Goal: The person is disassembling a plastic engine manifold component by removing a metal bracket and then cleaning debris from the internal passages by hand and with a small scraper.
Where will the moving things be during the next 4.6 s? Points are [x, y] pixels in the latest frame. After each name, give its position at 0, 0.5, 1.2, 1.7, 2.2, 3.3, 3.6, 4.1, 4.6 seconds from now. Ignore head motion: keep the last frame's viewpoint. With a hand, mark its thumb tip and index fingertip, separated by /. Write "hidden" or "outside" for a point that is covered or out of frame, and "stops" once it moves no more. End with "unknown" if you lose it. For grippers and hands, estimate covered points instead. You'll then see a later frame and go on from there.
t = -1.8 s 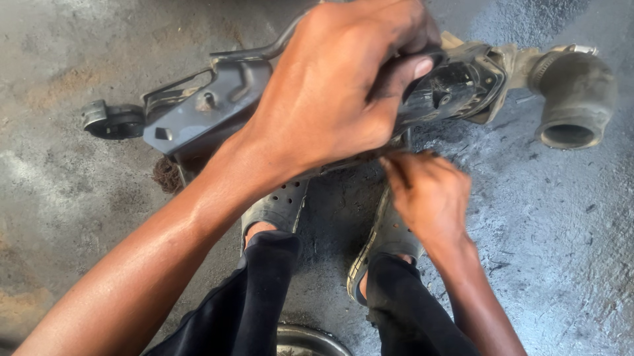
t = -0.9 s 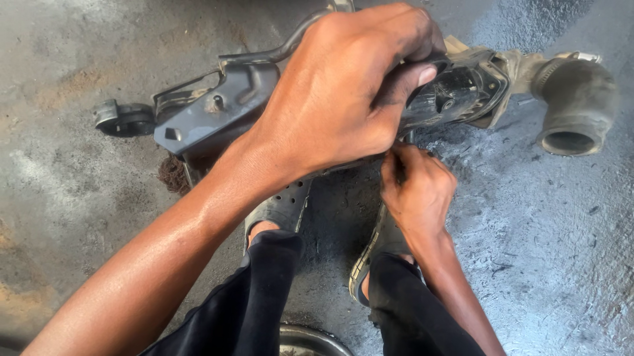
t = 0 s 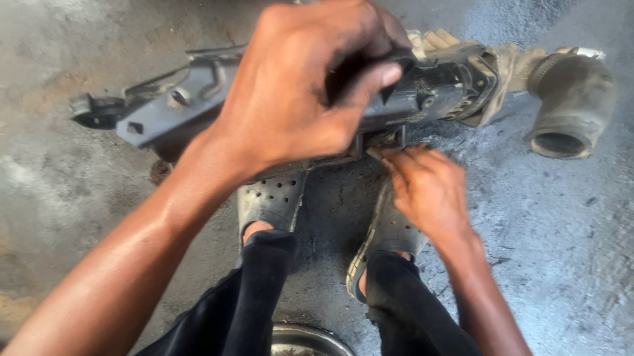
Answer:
black plastic engine manifold: [332, 101] [334, 98] [327, 96] [331, 101] [328, 103] [328, 101] [322, 102] [331, 112] [333, 125]
left hand: [391, 72]/[379, 65] [398, 77]/[397, 63] [413, 88]/[415, 61] [412, 93]/[407, 72] [407, 88]/[407, 67] [393, 90]/[391, 67] [398, 86]/[393, 64] [394, 88]/[395, 66] [380, 78]/[371, 73]
right hand: [389, 165]/[381, 152] [388, 161]/[388, 151] [387, 166]/[388, 152] [410, 151]/[401, 147] [407, 149]/[396, 142] [419, 148]/[413, 135] [411, 142]/[406, 135] [422, 147]/[412, 140] [400, 154]/[393, 148]

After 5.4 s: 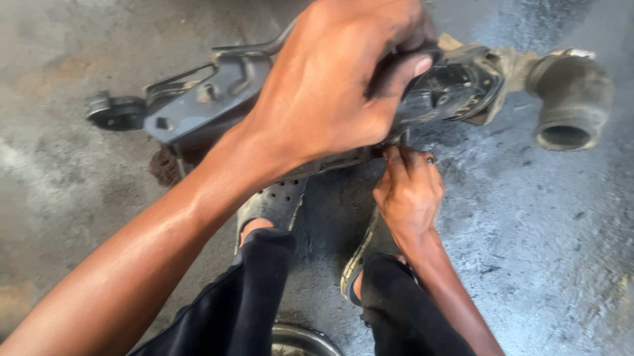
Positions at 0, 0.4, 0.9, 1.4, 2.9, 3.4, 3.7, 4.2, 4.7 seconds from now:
black plastic engine manifold: [342, 102] [334, 100] [341, 100] [348, 101] [320, 109] [322, 111] [315, 113] stops
left hand: [421, 64]/[415, 50] [422, 56]/[417, 45] [423, 63]/[421, 50] [425, 64]/[424, 46] [421, 78]/[412, 63] [416, 64]/[405, 54] [416, 79]/[406, 68] [424, 75]/[412, 68] [413, 87]/[420, 76]
right hand: [398, 161]/[396, 144] [404, 154]/[401, 144] [412, 156]/[413, 148] [416, 152]/[414, 143] [373, 171]/[378, 162] [375, 175]/[375, 173] [373, 180]/[374, 175] [375, 178]/[375, 179] [373, 175]/[375, 170]

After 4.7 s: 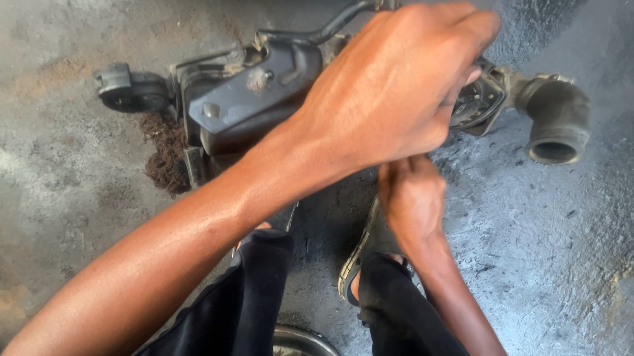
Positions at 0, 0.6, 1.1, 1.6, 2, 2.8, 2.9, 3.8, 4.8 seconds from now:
black plastic engine manifold: [352, 102] [344, 99] [362, 94] [397, 111] [430, 131] [432, 125] [444, 124] [436, 125] [426, 141]
small flat metal scraper: hidden hidden hidden [407, 168] [415, 169] [402, 163] [413, 163] [400, 158] [405, 139]
left hand: [453, 73]/[464, 61] [464, 67]/[452, 63] [466, 70]/[463, 57] [453, 48]/[443, 34] [435, 78]/[427, 46] [437, 82]/[437, 55] [441, 83]/[439, 54] [438, 85]/[440, 54] [434, 82]/[429, 53]
right hand: [388, 165]/[389, 160] [392, 168]/[390, 166] [394, 164]/[397, 163] [416, 155]/[417, 152] [422, 151]/[421, 147] [419, 148]/[414, 143] [422, 145]/[418, 140] [420, 145]/[416, 138] [426, 134]/[415, 134]

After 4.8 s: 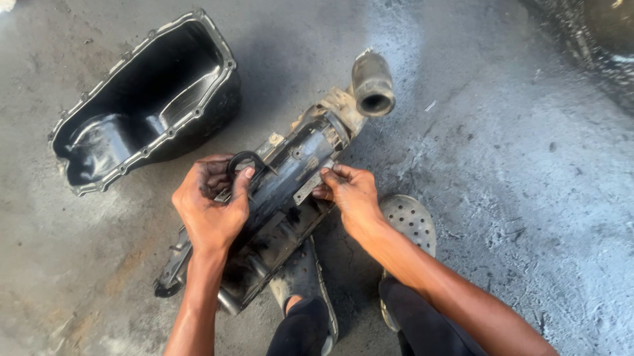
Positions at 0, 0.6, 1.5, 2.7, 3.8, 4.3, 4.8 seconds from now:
small flat metal scraper: [313, 183] [317, 187] [325, 181] [358, 166] hidden hidden hidden
right hand: [324, 170]/[320, 175] [327, 172]/[324, 176] [333, 166]/[331, 171] [359, 168]/[362, 164] [357, 171]/[359, 170] [349, 174]/[347, 172] [344, 178]/[346, 174]

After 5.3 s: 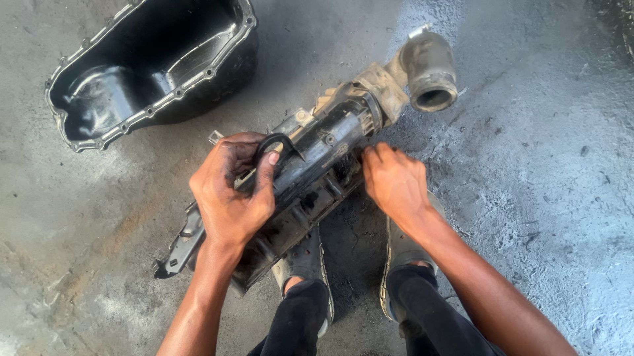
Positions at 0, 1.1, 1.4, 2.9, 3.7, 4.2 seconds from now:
black plastic engine manifold: [299, 180] [295, 179] [297, 178] [322, 129] [348, 137] [302, 115]
left hand: [270, 154]/[262, 147] [274, 156]/[263, 150] [274, 158]/[263, 153] [356, 233]/[360, 222] [379, 224]/[364, 196] [346, 156]/[327, 144]
right hand: [371, 164]/[371, 163] [386, 169]/[375, 155] [383, 161]/[377, 152] [477, 194]/[480, 185] [469, 190]/[470, 181] [487, 190]/[491, 181]

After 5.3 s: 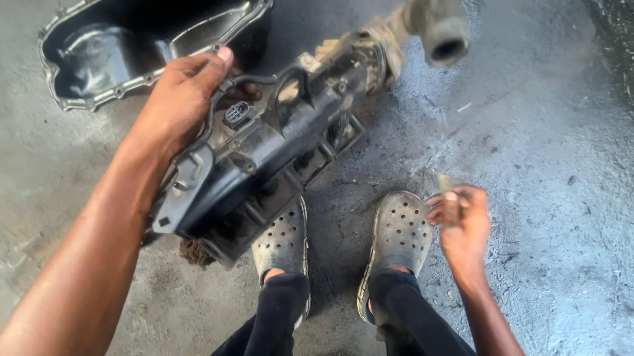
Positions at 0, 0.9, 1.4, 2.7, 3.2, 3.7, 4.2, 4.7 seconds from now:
black plastic engine manifold: [287, 138] [279, 143] [274, 142] [262, 141] [260, 141] [265, 141] stops
small flat metal scraper: [446, 190] hidden hidden hidden hidden [334, 154] [335, 155] hidden
left hand: [226, 56]/[241, 76] [213, 73]/[236, 102] [207, 77]/[233, 108] [194, 82]/[229, 105] [195, 83]/[227, 101] [196, 84]/[223, 93] [187, 93]/[220, 101] [193, 92]/[222, 102]
right hand: [446, 193]/[448, 186] [354, 151]/[354, 146] [348, 151]/[349, 147] [342, 170]/[336, 156] [357, 160]/[351, 154] [340, 160]/[341, 160] [343, 157]/[341, 151] [332, 148]/[333, 143]

